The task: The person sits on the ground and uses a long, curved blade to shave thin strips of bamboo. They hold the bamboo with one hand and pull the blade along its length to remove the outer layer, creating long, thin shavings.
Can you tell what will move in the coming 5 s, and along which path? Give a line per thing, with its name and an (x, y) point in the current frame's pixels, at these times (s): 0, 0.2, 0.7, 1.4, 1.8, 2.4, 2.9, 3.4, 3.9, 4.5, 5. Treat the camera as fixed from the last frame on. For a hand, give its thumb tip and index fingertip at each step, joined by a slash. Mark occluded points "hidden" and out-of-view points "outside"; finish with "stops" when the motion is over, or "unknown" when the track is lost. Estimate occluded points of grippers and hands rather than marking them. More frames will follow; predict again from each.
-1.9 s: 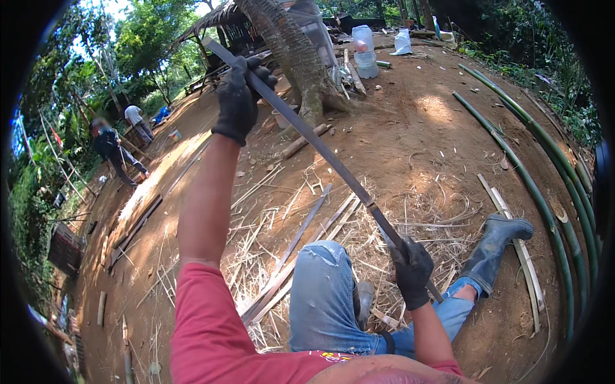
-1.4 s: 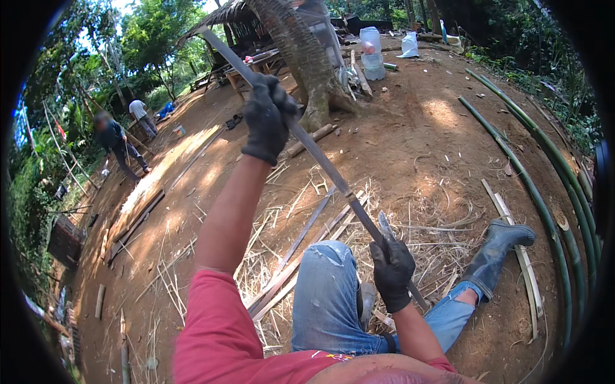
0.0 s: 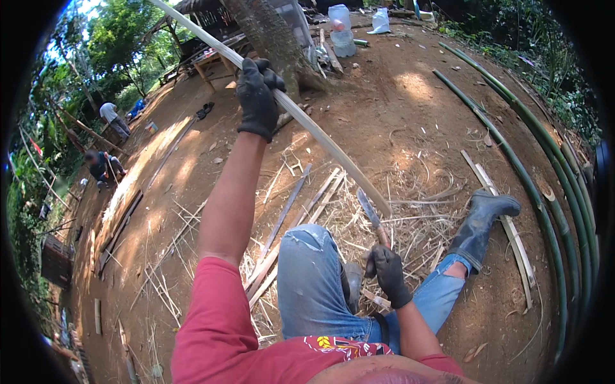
long thin bamboo strip: (264, 84) (299, 106) (327, 141) (354, 124) (328, 118) (323, 120) (308, 111) (320, 149) (302, 179) (298, 186) (300, 187)
wooden-handled machete: (373, 217) (374, 213) (378, 217) (383, 223) (388, 239) (374, 219) (385, 212) (427, 211) (323, 200) (325, 205) (341, 220)
left hand: (247, 59)/(267, 65) (257, 60)/(276, 65) (275, 81)/(286, 82) (347, 114)/(375, 112) (302, 83)/(321, 72) (306, 70)/(313, 67) (273, 58)/(287, 57) (287, 98)/(289, 93) (254, 131)/(259, 129) (248, 135)/(245, 154) (238, 137)/(234, 154)
right hand: (377, 246)/(367, 255) (406, 231)/(384, 224) (410, 224)/(387, 234) (374, 248)/(367, 251) (413, 258)/(406, 277) (380, 245)/(389, 234) (387, 235)/(393, 231) (410, 224)/(420, 220) (346, 245)/(354, 222) (347, 245)/(353, 225) (358, 256)/(364, 240)

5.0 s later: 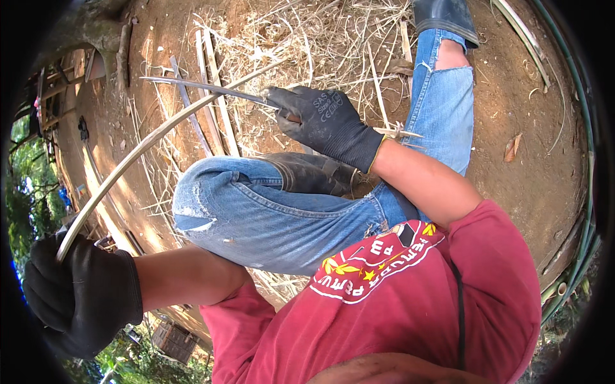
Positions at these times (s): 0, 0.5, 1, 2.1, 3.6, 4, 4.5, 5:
long thin bamboo strip: (120, 169) (121, 161) (122, 156) (115, 173) (107, 160) (135, 209) (168, 200) (184, 157)
wooden-handled machete: (231, 92) (258, 87) (296, 76) (304, 60) (327, 73) stops
right hand: (291, 117)/(281, 89) (303, 114)/(297, 90) (324, 97)/(323, 90) (304, 81)/(309, 57) (273, 74)/(283, 67) (284, 25)/(304, 21) outside unknown

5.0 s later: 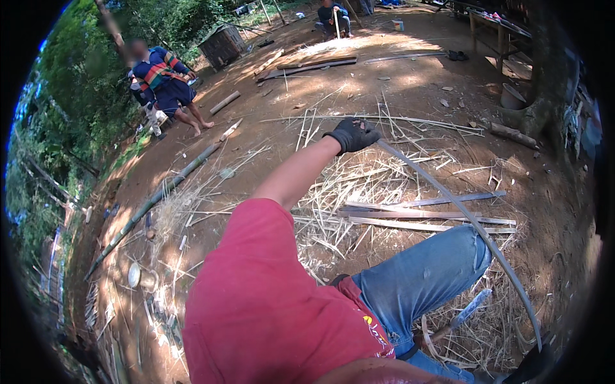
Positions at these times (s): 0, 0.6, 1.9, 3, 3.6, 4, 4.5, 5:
long thin bamboo strip: (466, 211) (483, 236) (487, 298) (506, 222) (500, 214) (506, 211) (507, 230) (512, 276)
left hand: (377, 137)/(370, 139) (389, 141)/(382, 140) (471, 169)/(461, 165) (498, 270)/(500, 250) (496, 264)/(499, 246) (501, 244)/(504, 238) (503, 243)/(505, 235) (508, 259)/(511, 251)

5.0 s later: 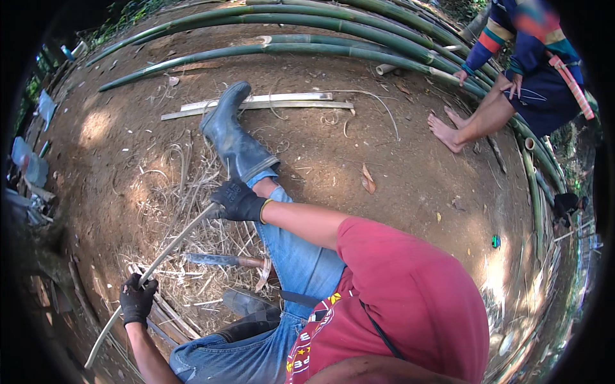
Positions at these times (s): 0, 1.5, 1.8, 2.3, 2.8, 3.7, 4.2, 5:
long thin bamboo strip: (154, 266) (126, 292) (127, 294) (128, 294) (129, 297) (131, 289) (129, 295) (129, 296)
left hand: (149, 281)/(143, 283) (148, 293)/(144, 286) (150, 295)/(144, 287) stops
right hand: (210, 218)/(218, 204) (230, 241)/(232, 231) (229, 244)/(234, 235) stops

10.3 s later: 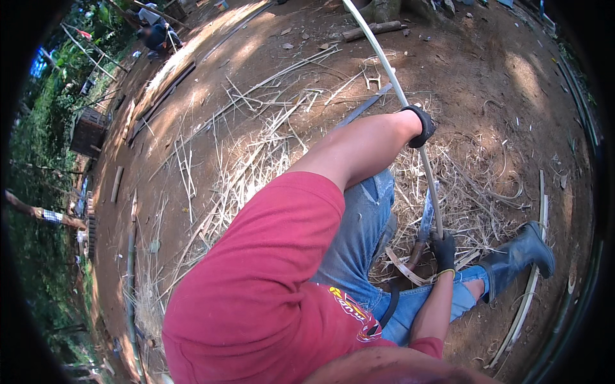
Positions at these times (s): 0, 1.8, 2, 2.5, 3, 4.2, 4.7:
long thin bamboo strip: (406, 106) (403, 105) (402, 105) (400, 105) (401, 105) (433, 108) (480, 138)
left hand: (411, 142)/(415, 138) (411, 141)/(415, 138) (410, 141)/(414, 137) (408, 141)/(412, 137) (409, 142)/(413, 138) (434, 117)/(444, 106) (473, 128)/(473, 124)
right hand: (433, 236)/(436, 239) (433, 232)/(436, 237) (432, 232)/(436, 237) (431, 232)/(435, 236) (431, 233)/(436, 236) (437, 222)/(439, 223) (428, 237)/(405, 233)

